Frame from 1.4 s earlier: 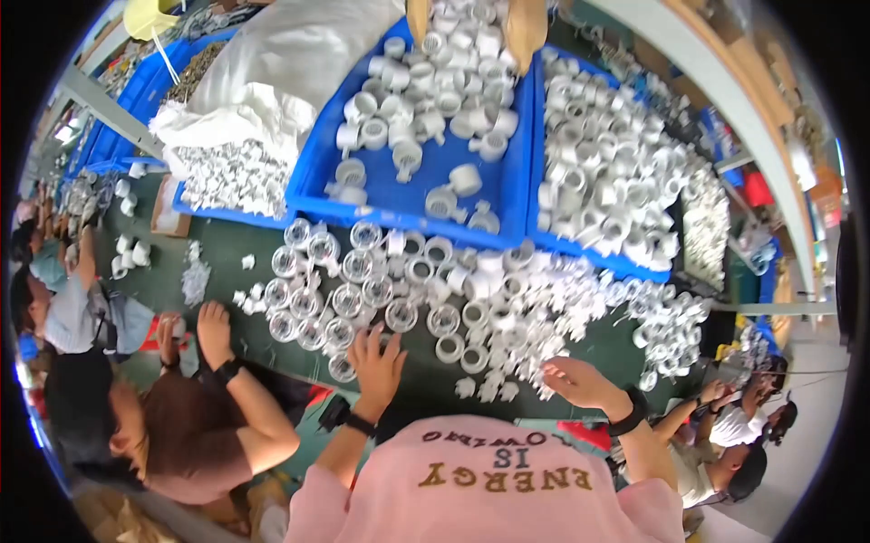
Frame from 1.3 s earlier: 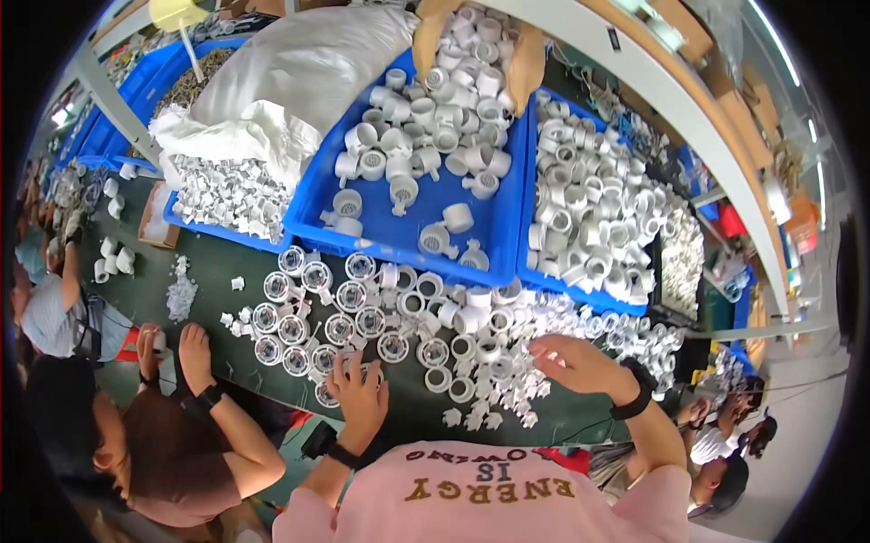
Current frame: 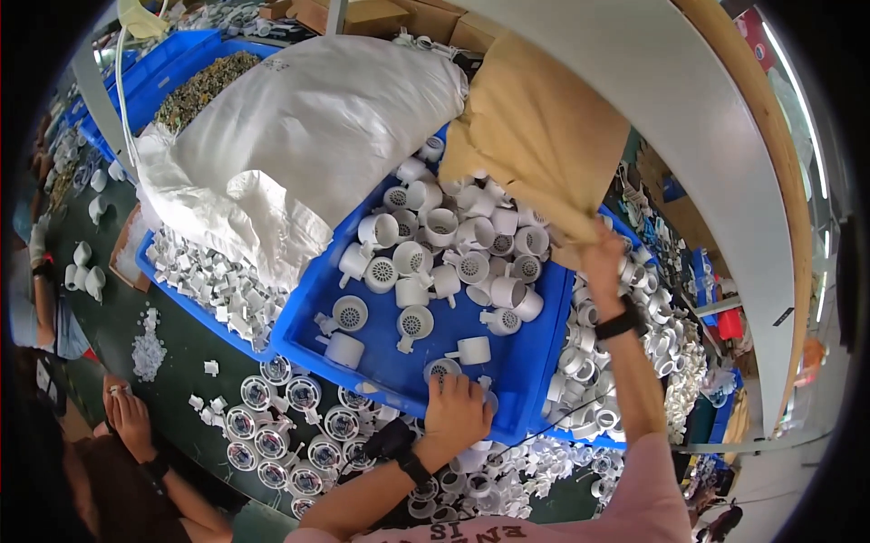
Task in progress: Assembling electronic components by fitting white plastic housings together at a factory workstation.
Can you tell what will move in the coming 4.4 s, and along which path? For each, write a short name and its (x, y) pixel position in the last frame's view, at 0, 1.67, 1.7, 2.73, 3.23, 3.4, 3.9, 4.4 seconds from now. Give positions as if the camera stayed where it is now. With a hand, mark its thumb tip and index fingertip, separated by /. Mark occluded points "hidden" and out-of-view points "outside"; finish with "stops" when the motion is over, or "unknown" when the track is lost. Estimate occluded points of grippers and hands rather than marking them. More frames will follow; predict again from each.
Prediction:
tan woven sack: (541, 129) (511, 109) (511, 109) (564, 112) (547, 129) (588, 135) (585, 179) (549, 164)
bunch of white cup housings: (483, 217) (463, 233) (442, 241) (443, 312) stops
left hand: (494, 405)/(478, 394) (498, 409)/(489, 379) (490, 408)/(481, 378) (505, 405)/(497, 375) (483, 407)/(475, 375) (495, 405)/(485, 372) (489, 401)/(477, 369) (504, 406)/(497, 379)
right hand: (596, 237)/(591, 218) (501, 209)/(502, 204) (490, 214)/(490, 210) (588, 214)/(598, 208) (647, 176)/(647, 170) (731, 192)/(731, 181) (621, 254)/(658, 222) (631, 155)/(631, 150)

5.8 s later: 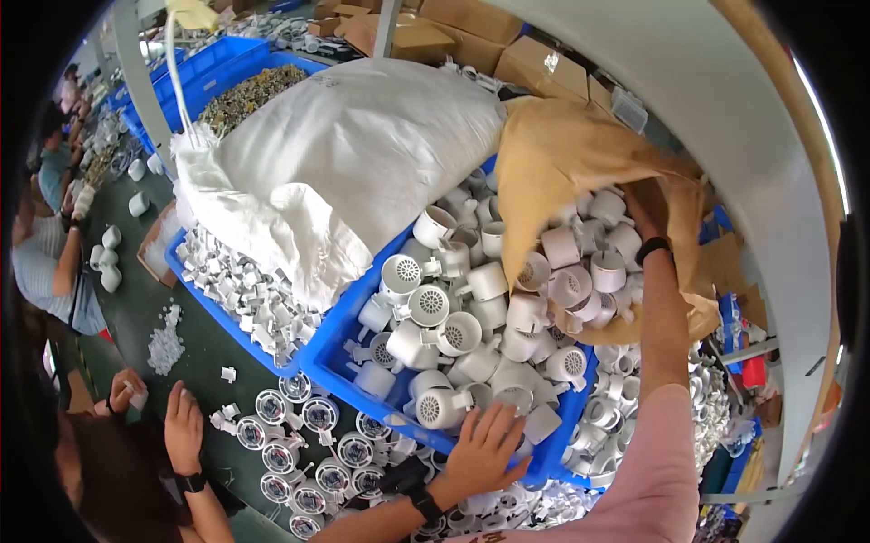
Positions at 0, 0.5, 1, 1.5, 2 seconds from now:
tan woven sack: (585, 160) (590, 179) (583, 181) (573, 174) (574, 170)
bunch of white cup housings: (582, 261) (534, 257) (574, 288) (545, 270) (532, 270)
left hand: (527, 456)/(520, 418) (520, 457)/(521, 429) (515, 458)/(508, 448) (518, 470)/(509, 460) (514, 450)/(512, 439)
right hand: (626, 178)/(631, 168) (544, 244)/(541, 248) (605, 226)/(611, 208) (582, 213)/(592, 195) (570, 257)/(576, 265)

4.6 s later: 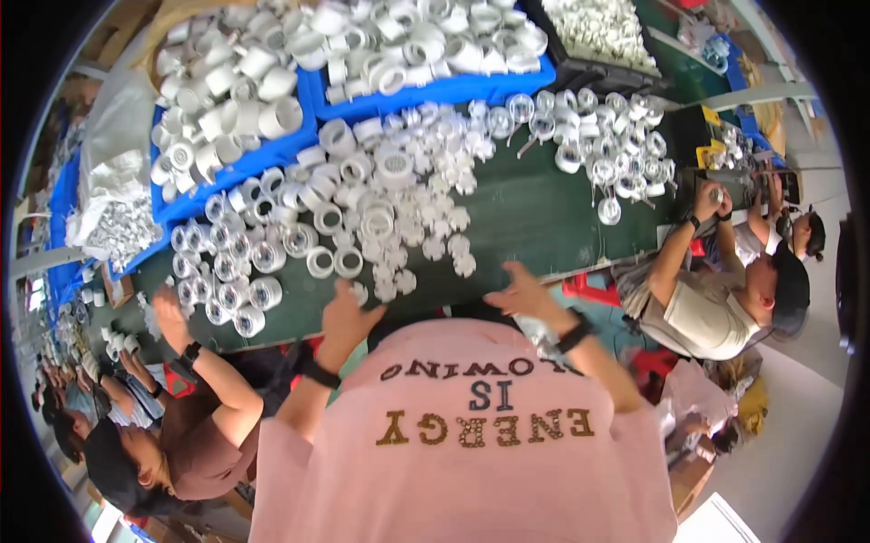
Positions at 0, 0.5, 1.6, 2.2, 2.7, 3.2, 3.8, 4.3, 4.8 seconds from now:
bunch of white plastic rings: hidden outside (410, 22) outside stops
handful of white petal-shaped caps: hidden hidden hidden outside outside outside (579, 13) (524, 83) (460, 138)
left hand: (387, 310)/(356, 285) (415, 273)/(371, 247) (408, 10)/outside (415, 7)/outside (541, 9)/outside (526, 14)/outside (563, 21)/outside (507, 106)/(500, 56) (437, 169)/(433, 106)
right hand: (488, 297)/(503, 269) (441, 231)/(456, 192) outside outside outside (585, 4)/(592, 11) (581, 2)/(589, 17) (523, 75)/(525, 65) (493, 113)/(495, 92)

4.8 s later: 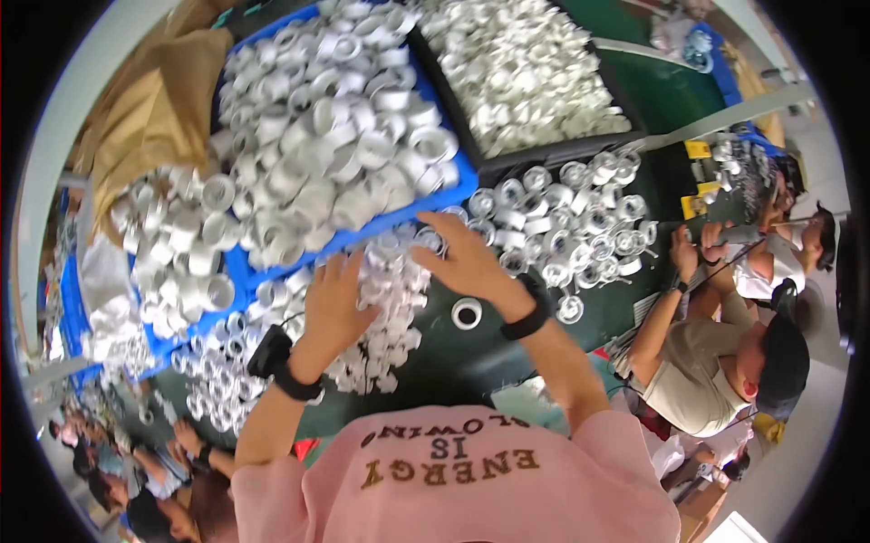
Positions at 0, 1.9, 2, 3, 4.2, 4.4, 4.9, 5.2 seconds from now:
handful of white petal-shaped caps: (523, 88) (516, 89) (520, 91) (437, 203) (408, 281) stops
left hand: (374, 309)/(359, 242) (527, 82)/(504, 76) (525, 81)/(503, 75) (443, 245)/(411, 202) (372, 472)/(366, 457) (350, 435)/(346, 426) (353, 401)/(331, 399) (339, 389)/(333, 397)
right hand: (423, 242)/(428, 208) (540, 70)/(536, 81) (539, 69)/(535, 80) (452, 236)/(467, 205) (479, 347)/(493, 319) (574, 296)/(592, 285) (540, 269)/(565, 258) (538, 279)/(543, 262)

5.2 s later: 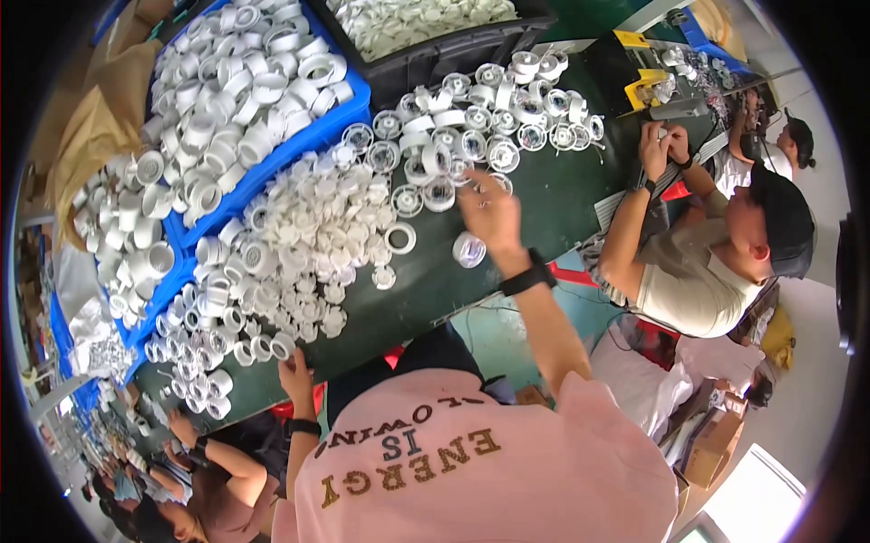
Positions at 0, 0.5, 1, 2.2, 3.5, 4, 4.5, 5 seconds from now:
bunch of round wired modules: (469, 156) (482, 167) (475, 208) (483, 230) (514, 282) (486, 327) hidden hidden
bunch of round wired modules: hidden hidden hidden (469, 169) (469, 169) (469, 169) (476, 161) (499, 223)
left hand: (300, 347)/(297, 358) (327, 361)/(326, 369) (361, 343)/(362, 346) (462, 322)/(432, 277) (493, 302)/(509, 295) (487, 305)/(490, 285) (483, 174)/(441, 139) (501, 198)/(478, 164)
right hand: (470, 186)/(473, 168) (544, 107)/(561, 103) (519, 112)/(537, 104) (529, 172)/(539, 150) (534, 272)/(538, 263) (540, 285)/(536, 275) (514, 110)/(522, 100) (507, 174)/(515, 165)

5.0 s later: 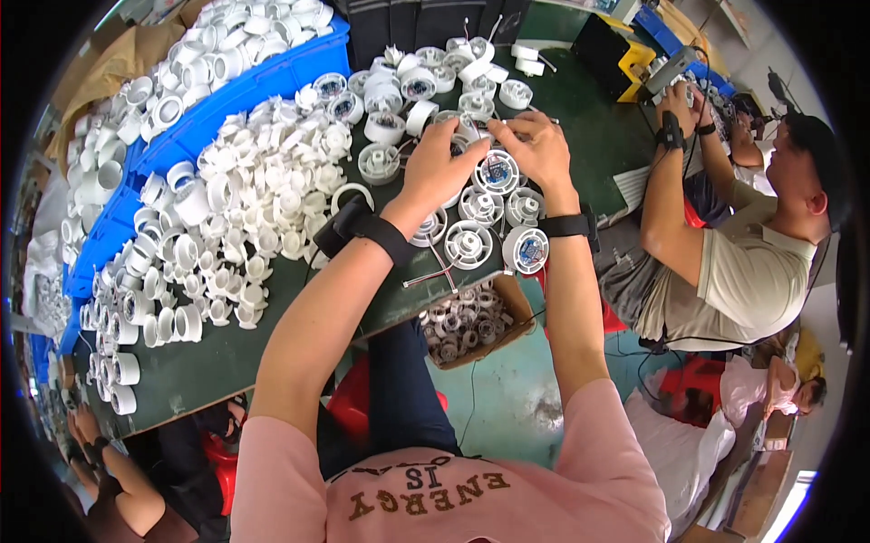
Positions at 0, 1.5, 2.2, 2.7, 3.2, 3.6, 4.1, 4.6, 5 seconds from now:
bunch of round wired modules: (487, 183) (462, 322) hidden hidden hidden hidden hidden hidden hidden
bunch of round wired modules: (476, 79) (476, 79) (478, 91) (489, 179) (512, 283) (495, 314) (444, 320) hidden hidden
round white wired module: hidden hidden hidden (556, 131) (556, 131) (556, 131) (480, 137) (389, 175) (389, 175)
round white wired module: (527, 60) (527, 60) (527, 60) (527, 60) (527, 60) (527, 60) (527, 60) (504, 55) (438, 71)
left hand: (486, 144)/(457, 118) (477, 227)/(466, 174) (477, 217)/(451, 155) (496, 222)/(469, 159) (497, 323)/(505, 271) (497, 345)/(515, 311) (290, 342)/(270, 310) (302, 349)/(267, 316) (299, 333)/(265, 301)
right hand: (493, 128)/(504, 127) (537, 204)/(527, 199) (464, 74)/(462, 64) (496, 170)/(492, 146) (519, 307)/(534, 258) (515, 308)/(512, 293) (475, 148)/(499, 114) (500, 60)/(506, 48) (436, 76)/(447, 56)

